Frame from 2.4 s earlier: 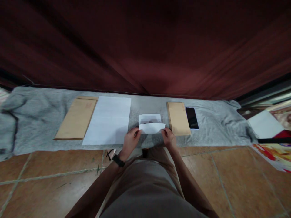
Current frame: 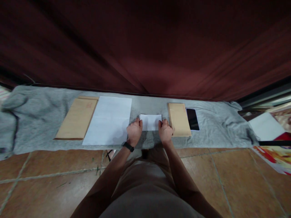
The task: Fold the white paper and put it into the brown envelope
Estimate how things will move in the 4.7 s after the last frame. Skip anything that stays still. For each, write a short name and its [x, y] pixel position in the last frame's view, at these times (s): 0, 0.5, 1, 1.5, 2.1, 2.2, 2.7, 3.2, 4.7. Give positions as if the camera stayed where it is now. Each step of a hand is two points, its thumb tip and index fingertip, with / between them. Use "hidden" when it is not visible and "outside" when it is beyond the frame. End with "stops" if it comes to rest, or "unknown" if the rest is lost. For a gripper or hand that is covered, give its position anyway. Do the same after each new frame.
left hand: [141, 122]/[138, 121] [141, 122]/[139, 122] [141, 122]/[138, 121] [154, 136]/[154, 126] [154, 141]/[151, 127] [153, 141]/[150, 128] [151, 139]/[150, 127] [150, 131]/[150, 121] [146, 118]/[145, 115]
right hand: [161, 122]/[163, 123] [156, 125]/[158, 119] [153, 127]/[154, 120] [154, 128]/[154, 119] [157, 127]/[158, 119] [158, 127]/[160, 119] [150, 126]/[150, 119] [153, 125]/[154, 118] [154, 125]/[158, 117]

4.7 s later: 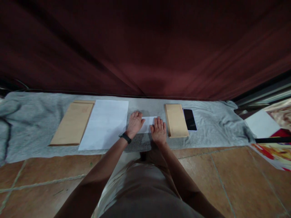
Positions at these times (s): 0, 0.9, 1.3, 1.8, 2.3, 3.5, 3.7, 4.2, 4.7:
folded white paper: [147, 125] [147, 124] [147, 124] [148, 124] [148, 125] [145, 138] [145, 136] [148, 125] [148, 125]
left hand: [143, 120]/[142, 117] [143, 120]/[144, 117] [150, 141]/[149, 131] [148, 143]/[148, 132] [145, 144]/[144, 132] [139, 140]/[141, 134] [139, 134]/[141, 129] [144, 139]/[146, 131] [146, 143]/[148, 133]
right hand: [152, 127]/[155, 119] [152, 126]/[156, 119] [153, 126]/[156, 119] [150, 132]/[150, 124] [158, 123]/[159, 119] [157, 134]/[159, 125] [156, 132]/[154, 134] [157, 129]/[156, 130] [159, 130]/[159, 127]

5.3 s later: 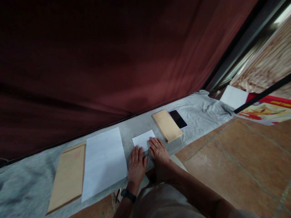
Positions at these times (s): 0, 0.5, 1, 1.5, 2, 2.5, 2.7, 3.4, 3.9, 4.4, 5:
left hand: [145, 158]/[141, 149] [144, 159]/[143, 150] [144, 159]/[142, 150] [142, 157]/[142, 150] [145, 145]/[139, 138] [143, 146]/[136, 139] [145, 154]/[142, 145] [147, 161]/[141, 151] [148, 153]/[142, 144] [140, 146]/[137, 143] [142, 148]/[138, 143]
right hand: [150, 149]/[148, 142] [150, 150]/[148, 142] [150, 149]/[147, 142] [144, 145]/[142, 138] [146, 142]/[146, 134] [149, 141]/[151, 132] [149, 141]/[150, 132] [152, 155]/[151, 144] [154, 155]/[154, 144] [154, 155]/[153, 143] [151, 151]/[147, 143]

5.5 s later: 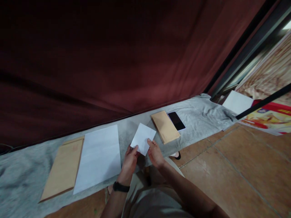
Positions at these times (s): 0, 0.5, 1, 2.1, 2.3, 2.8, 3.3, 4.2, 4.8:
folded white paper: [143, 139] [140, 142] [141, 144] [140, 145] [141, 144] [141, 145] [139, 145] [141, 143] [141, 143]
left hand: [137, 145]/[136, 141] [132, 143]/[125, 133] [133, 144]/[128, 133] [134, 145]/[134, 138] [133, 141]/[134, 137] [133, 140]/[132, 141] [130, 141]/[132, 139] [146, 158]/[146, 148] [147, 156]/[146, 146]
right hand: [148, 139]/[143, 140] [149, 144]/[149, 144] [151, 150]/[147, 144] [146, 146]/[145, 138] [146, 146]/[145, 137] [146, 145]/[145, 137] [146, 146]/[145, 137] [148, 153]/[145, 145] [153, 157]/[150, 148]

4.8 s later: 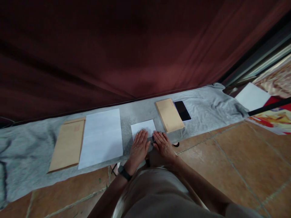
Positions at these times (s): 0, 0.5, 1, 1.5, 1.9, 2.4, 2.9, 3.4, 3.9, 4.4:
left hand: [149, 143]/[148, 133] [154, 133]/[154, 126] [152, 139]/[153, 131] [146, 150]/[144, 139] [146, 146]/[144, 137] [142, 134]/[144, 135] [138, 135]/[135, 136] [135, 138]/[136, 144] [135, 140]/[135, 145] [143, 137]/[141, 128]
right hand: [154, 145]/[152, 135] [155, 144]/[152, 136] [156, 144]/[153, 137] [157, 143]/[155, 135] [155, 133]/[154, 133] [152, 131]/[149, 129] [153, 131]/[153, 132] [156, 129]/[155, 123] [148, 138]/[146, 131] [148, 139]/[146, 131]

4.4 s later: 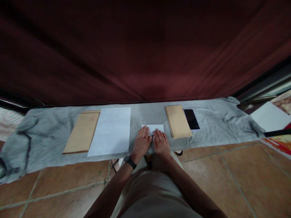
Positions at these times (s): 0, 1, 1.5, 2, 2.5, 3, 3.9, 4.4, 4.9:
left hand: [150, 137]/[149, 129] [152, 152]/[153, 142] [152, 153]/[153, 144] [155, 153]/[152, 142] [148, 146]/[146, 138] [145, 136]/[144, 135] [146, 137]/[144, 137] [148, 137]/[148, 133] [150, 137]/[146, 129]
right hand: [155, 141]/[154, 132] [159, 148]/[159, 138] [142, 143]/[139, 138] [146, 133]/[143, 127] [160, 139]/[162, 131] [160, 138]/[162, 129] [163, 134]/[164, 126] [152, 140]/[150, 131] [157, 139]/[157, 130]

